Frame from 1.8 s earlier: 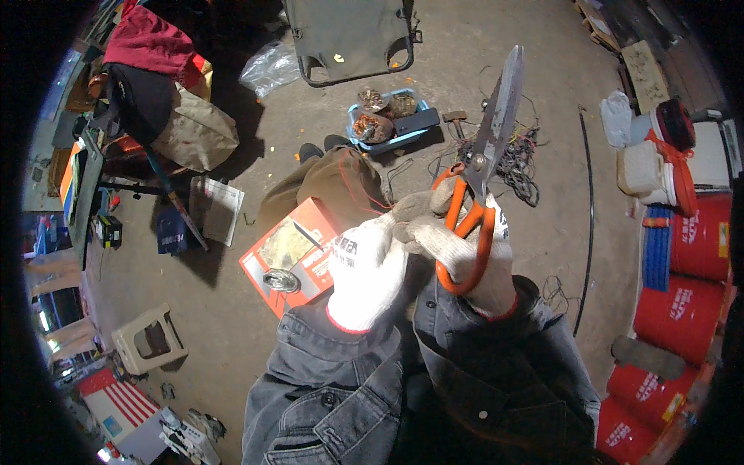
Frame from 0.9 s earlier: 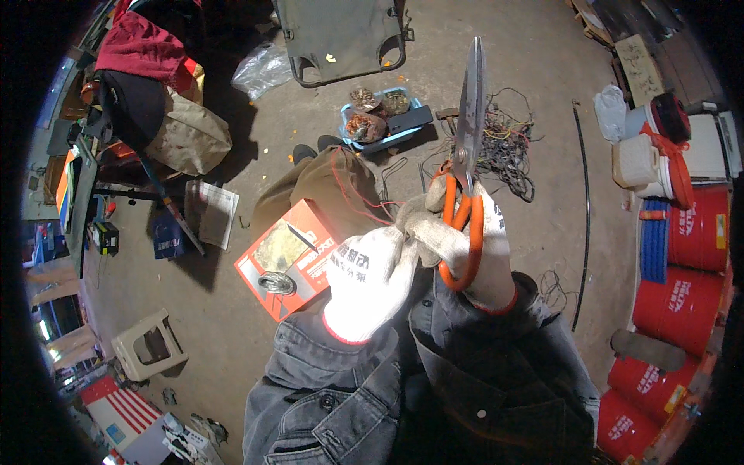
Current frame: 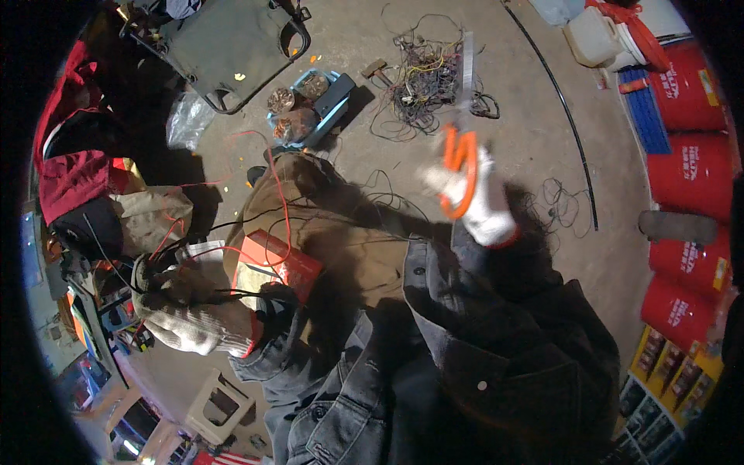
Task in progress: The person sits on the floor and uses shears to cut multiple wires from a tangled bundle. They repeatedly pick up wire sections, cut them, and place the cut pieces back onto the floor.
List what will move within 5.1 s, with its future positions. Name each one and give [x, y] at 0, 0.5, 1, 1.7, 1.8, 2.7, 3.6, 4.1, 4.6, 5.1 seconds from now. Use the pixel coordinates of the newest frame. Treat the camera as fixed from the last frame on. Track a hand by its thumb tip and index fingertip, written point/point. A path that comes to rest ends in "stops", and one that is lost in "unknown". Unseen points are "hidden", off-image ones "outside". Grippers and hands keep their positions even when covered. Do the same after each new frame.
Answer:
orange-handled shears: [462, 134] [266, 226] [299, 216] [396, 75] [389, 90] [423, 137] [447, 141] [459, 115] [416, 63] [438, 69]
red cardboard box: [276, 267] [276, 267] [276, 267] [276, 267] [276, 267] [276, 267] [276, 267] [274, 274] [276, 273] [281, 283]
loose red and black wires: [238, 221] [198, 221] [234, 226] [267, 217] [274, 221] [337, 154] [388, 171] stops
left hand: [148, 312]/[160, 281] [149, 288]/[147, 246] [166, 264]/[143, 246] [155, 224]/[159, 187] [159, 225]/[168, 198] [255, 162]/[244, 143] [298, 216]/[303, 193] [261, 272]/[271, 261] [278, 273]/[298, 261] [303, 281]/[320, 275]
right hand: [426, 176]/[433, 153] [332, 206]/[337, 182] [323, 218]/[326, 194] [375, 100]/[409, 75] [370, 122]/[396, 93] [411, 141]/[430, 133] [444, 149]/[450, 152] [450, 115]/[452, 123] [406, 70]/[421, 72] [428, 73]/[439, 74]

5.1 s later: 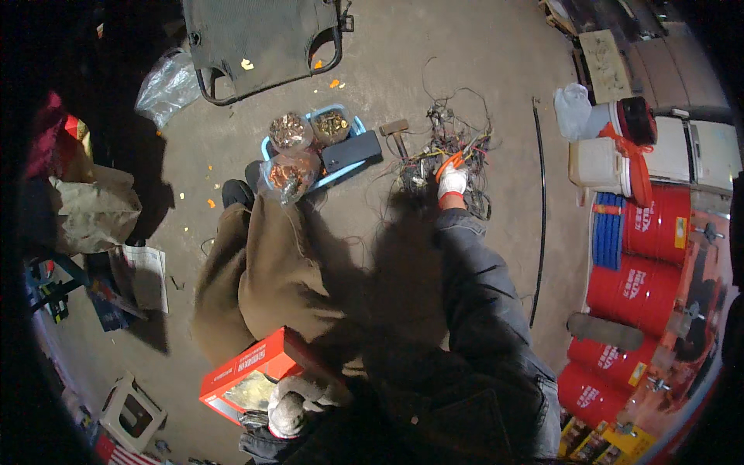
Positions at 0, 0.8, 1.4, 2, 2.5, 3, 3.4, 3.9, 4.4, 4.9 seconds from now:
orange-handled shears: [458, 158] [435, 280] [522, 314] [630, 412] [624, 344] [540, 319] [581, 337] [623, 272] [691, 322] [644, 358]
tangled wire bundle: [448, 163] [443, 169] [443, 169] [443, 169] [443, 169] [443, 169] [443, 169] [453, 174] [467, 192] [462, 171]
long black wire: hidden hidden [463, 345] [540, 394] [577, 264] [494, 330] [522, 374] [552, 342] [586, 265] [557, 309]
left hand: [307, 399]/[319, 388] [296, 387]/[323, 378] [428, 408]/[439, 383] [484, 358]/[476, 345] [527, 402]/[538, 373] [519, 400]/[531, 381] [500, 387]/[507, 365] [471, 422]/[482, 412] [494, 376]/[511, 340] [449, 223]/[460, 227]
right hand: [448, 159]/[456, 162] [428, 277]/[427, 282] [510, 313]/[506, 321] [612, 391]/[609, 389] [623, 345]/[623, 332] [539, 331]/[529, 320] [572, 339]/[562, 323] [626, 268]/[621, 259] [680, 324]/[679, 312] [627, 364]/[629, 347]

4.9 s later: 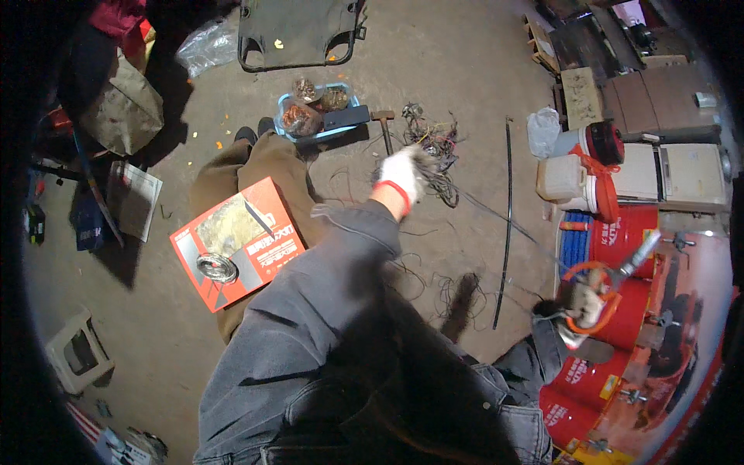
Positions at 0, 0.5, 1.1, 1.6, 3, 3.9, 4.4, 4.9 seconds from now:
orange-handled shears: [608, 282] [551, 304] [498, 243] [465, 226] [506, 218] [607, 272] [521, 228] [465, 239]
tangled wire bundle: [432, 151] [422, 152] [435, 155] [423, 167] [423, 167] [421, 176] [416, 168] [416, 168]
long black wire: [506, 221] [491, 235] [455, 231] [428, 247] [468, 223] [518, 221] [465, 241] [438, 231]
left hand: [413, 150]/[422, 154] [474, 158]/[474, 147] [419, 173]/[422, 175] [449, 285]/[449, 274] [471, 240]/[462, 210] [379, 143]/[382, 150] [462, 222]/[454, 212] [438, 190]/[451, 185]
right hand: [591, 291]/[589, 274] [553, 289]/[549, 289] [487, 249]/[500, 245] [465, 228]/[456, 227] [510, 226]/[494, 221] [618, 271]/[608, 271] [522, 238]/[509, 235] [446, 255]/[452, 246]

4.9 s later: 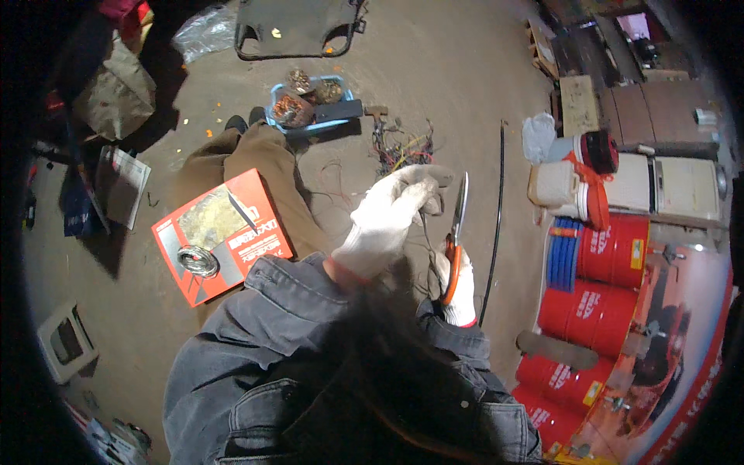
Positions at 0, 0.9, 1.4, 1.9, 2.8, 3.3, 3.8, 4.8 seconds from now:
orange-handled shears: [455, 242] [455, 239] [434, 249] [360, 225] [445, 180] [547, 174] [530, 185] [616, 173]
tangled wire bundle: [403, 151] [403, 151] [403, 151] [403, 151] [419, 174] [505, 159] [443, 195] [443, 173]
long black wire: [427, 232] [430, 245] [410, 231] [370, 207] [353, 147] [357, 109] [383, 180] [410, 229]
left hand: [429, 191]/[443, 186] [431, 219]/[443, 198] [409, 243]/[420, 239] [369, 177]/[376, 185] [149, 164]/[167, 138] [169, 134]/[188, 118] [320, 177]/[327, 183] [406, 250]/[413, 254]
right hand: [433, 258]/[440, 249] [431, 248]/[440, 238] [438, 253]/[427, 248] [350, 241]/[357, 232] [452, 175]/[447, 169] [538, 163]/[537, 158] [520, 186]/[515, 189] [599, 160]/[601, 157]

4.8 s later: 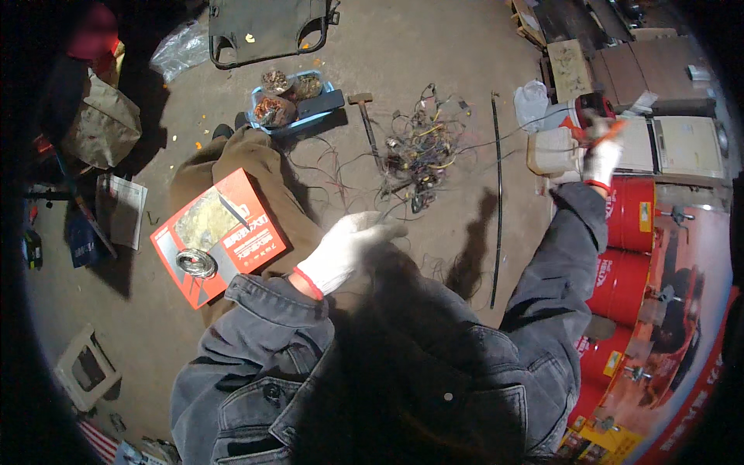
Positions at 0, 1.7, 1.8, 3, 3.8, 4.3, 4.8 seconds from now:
orange-handled shears: [609, 131] [570, 111] [589, 112] [489, 150] [415, 225] [385, 258] [392, 234]
tangled wire bundle: [422, 149] [459, 126] [465, 135] [403, 176] stops
long black wire: [393, 209] [421, 206] [428, 203] [406, 225] hidden hidden hidden
left hand: [390, 231]/[399, 234] [441, 238]/[439, 233] [446, 242]/[445, 239] [422, 245]/[417, 251] [393, 228]/[394, 227] [374, 223]/[370, 230] [376, 229]/[372, 231]
right hand: [590, 119]/[591, 116] [559, 117]/[560, 115] [566, 117]/[565, 116] [479, 155]/[482, 156] [403, 241]/[408, 236] [394, 256]/[387, 249] [399, 229]/[389, 222]

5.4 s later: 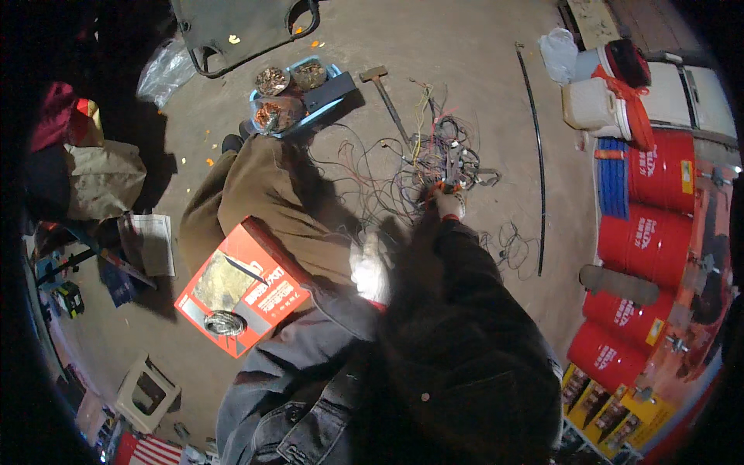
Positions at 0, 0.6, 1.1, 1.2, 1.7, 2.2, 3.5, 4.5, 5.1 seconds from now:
orange-handled shears: [443, 189] [476, 162] [675, 163] [697, 164] hidden hidden [485, 154] [624, 103] [560, 159]
tangled wire bundle: [444, 165] [437, 150] [581, 131] [600, 135] [652, 135] hidden [442, 132] [455, 115] [477, 172]
black cable with white connector: hidden hidden [472, 136] [479, 141] [487, 140] [489, 163] [354, 155] [505, 188] [510, 196]
left hand: [371, 233]/[370, 231] [377, 234]/[368, 231] [407, 197]/[386, 195] [409, 194]/[387, 197] [448, 204]/[425, 183] [488, 172]/[472, 152] [432, 211]/[425, 217] [478, 232]/[465, 209] [481, 261]/[475, 235]
right hand: [436, 186]/[451, 188] [471, 159]/[483, 158] [663, 149]/[679, 144] [688, 143]/[697, 139] unknown

